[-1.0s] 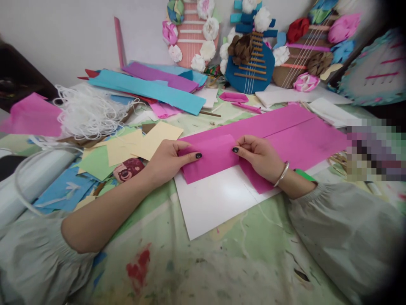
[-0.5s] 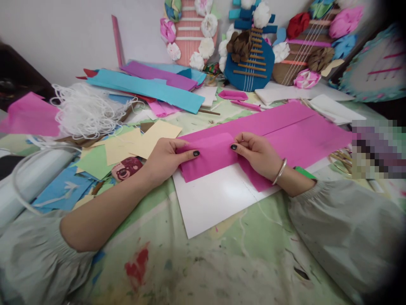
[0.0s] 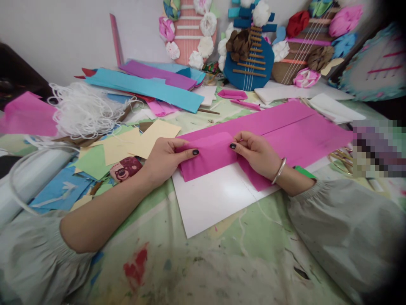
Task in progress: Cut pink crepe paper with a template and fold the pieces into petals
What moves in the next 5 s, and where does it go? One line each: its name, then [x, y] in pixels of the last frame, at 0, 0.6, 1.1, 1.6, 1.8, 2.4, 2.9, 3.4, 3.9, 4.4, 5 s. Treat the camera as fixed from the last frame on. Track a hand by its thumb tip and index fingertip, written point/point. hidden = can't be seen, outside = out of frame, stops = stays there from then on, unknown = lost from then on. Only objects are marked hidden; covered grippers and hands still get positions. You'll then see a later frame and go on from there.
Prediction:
green utility knife: [305, 173] [305, 173] [305, 173] [305, 173] [305, 173] [305, 173] [326, 192] hidden [352, 157] [338, 181] [321, 173]
left hand: [201, 152]/[201, 149] [201, 151]/[201, 149] [201, 153]/[201, 151] [201, 152]/[201, 150] [201, 151]/[200, 150] [197, 153]/[197, 145] [194, 146]/[198, 137] [217, 196]/[229, 165] [216, 185]/[227, 161] [224, 198]/[237, 162] [213, 168]/[224, 148]
right hand: [228, 144]/[237, 149] [229, 144]/[235, 147] [228, 152]/[231, 156] unknown

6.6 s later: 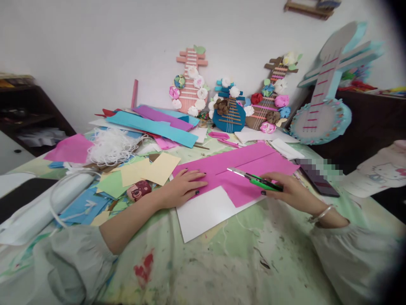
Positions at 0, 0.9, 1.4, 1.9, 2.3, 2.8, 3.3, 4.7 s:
small pink crepe paper piece: [203, 180] [201, 186] [202, 187] [202, 186] [201, 185] [200, 186] [201, 186] [196, 185]
green utility knife: [260, 181] [242, 181] [242, 179] [241, 179] [239, 180] [237, 178] [235, 178] [235, 176]
left hand: [196, 189]/[209, 184] [197, 185]/[210, 182] [197, 185]/[209, 181] [199, 184]/[209, 182] [205, 181]/[217, 181] [204, 181]/[216, 180] [204, 179]/[216, 179] [203, 173]/[204, 166]
right hand: [263, 192]/[258, 181] [251, 184]/[244, 179] [250, 182]/[240, 178] [250, 181]/[238, 177] [247, 180]/[233, 175] [248, 177]/[235, 173] [245, 173]/[234, 172] [245, 172]/[234, 171]

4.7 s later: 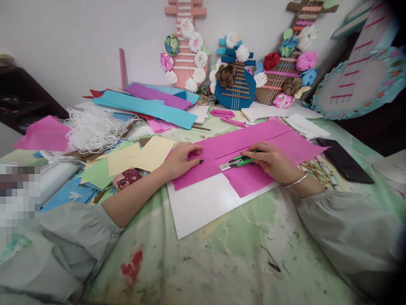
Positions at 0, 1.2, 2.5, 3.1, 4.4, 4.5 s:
green utility knife: [240, 161] [241, 164] [243, 168] [241, 167] [239, 168] [237, 169]
left hand: [202, 159]/[203, 150] [203, 166]/[214, 165] [201, 167]/[215, 165] [207, 181]/[215, 165] [202, 167]/[214, 166] [201, 166]/[215, 166]
right hand: [253, 156]/[239, 154] [254, 159]/[240, 158] [261, 165]/[241, 162] [256, 164]/[238, 162] [252, 165]/[235, 163] [250, 165]/[233, 163]

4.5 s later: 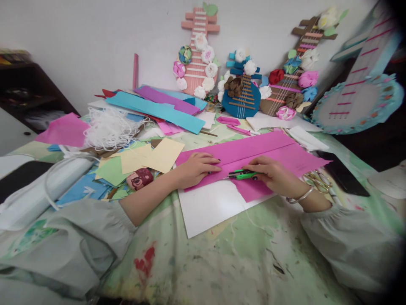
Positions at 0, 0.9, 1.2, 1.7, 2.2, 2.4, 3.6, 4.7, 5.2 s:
green utility knife: [244, 175] [245, 176] [246, 176] [247, 178] [247, 178] [245, 177] [236, 177] [233, 180] [233, 181]
right hand: [256, 172]/[239, 169] [259, 172]/[242, 171] [260, 175]/[243, 171] [262, 177]/[243, 172] [263, 177]/[244, 173] [260, 176]/[241, 171] [248, 174]/[233, 171] [247, 177]/[229, 174] [248, 179]/[231, 175]

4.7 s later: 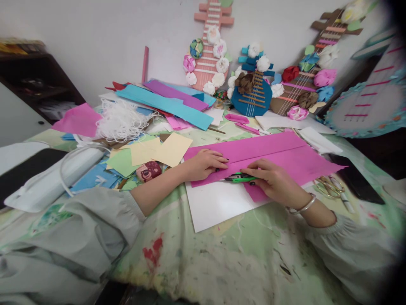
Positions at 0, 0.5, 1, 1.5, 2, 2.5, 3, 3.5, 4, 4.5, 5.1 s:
green utility knife: [241, 178] [240, 179] [233, 180] [229, 181] [222, 181] [222, 182] [223, 185] [218, 185] [215, 187] [215, 194] [298, 175]
left hand: [216, 167]/[230, 168] [215, 166]/[230, 168] [214, 166]/[230, 168] [214, 165]/[231, 167] [214, 165]/[230, 168] [215, 165]/[231, 168] [215, 165]/[231, 169] [214, 165]/[230, 169] [215, 165]/[230, 169] [217, 166]/[230, 169] [218, 168]/[223, 154]
right hand: [256, 176]/[237, 172] [258, 178]/[240, 173] [252, 178]/[234, 174] [249, 179]/[231, 173] [243, 178]/[225, 173] [248, 181]/[228, 177] [249, 183]/[228, 179] [241, 185]/[222, 180] [238, 189]/[219, 182] [239, 191]/[222, 189] [297, 179]/[293, 166]

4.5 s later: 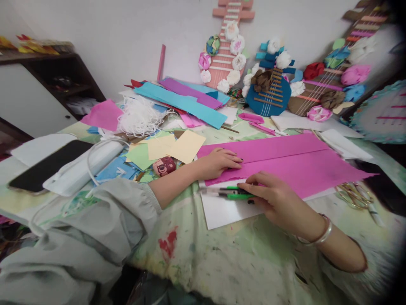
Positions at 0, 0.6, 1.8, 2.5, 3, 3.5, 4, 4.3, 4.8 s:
small pink crepe paper piece: [226, 174] [225, 171] [220, 159] [220, 157] [221, 154] [222, 152] [260, 186] [267, 185] [274, 184]
green utility knife: [236, 193] [325, 179] outside outside outside outside outside outside hidden
large pink crepe paper sheet: [284, 158] [284, 158] [284, 158] [290, 161] [291, 166] [292, 166] [297, 163] stops
left hand: [230, 165]/[244, 169] [231, 167]/[237, 153] [222, 152]/[218, 151] [221, 152]/[218, 151] [220, 146]/[218, 146] [222, 144]/[219, 144] [256, 168]/[256, 164] [236, 161]/[244, 159] [241, 176]/[256, 176]
right hand: [254, 192]/[236, 188] [318, 185]/[313, 170] [338, 206]/[339, 191] [296, 204]/[276, 185] [290, 208]/[273, 193] [284, 209]/[268, 197] [292, 193]/[280, 186] [293, 188]/[284, 183] unknown

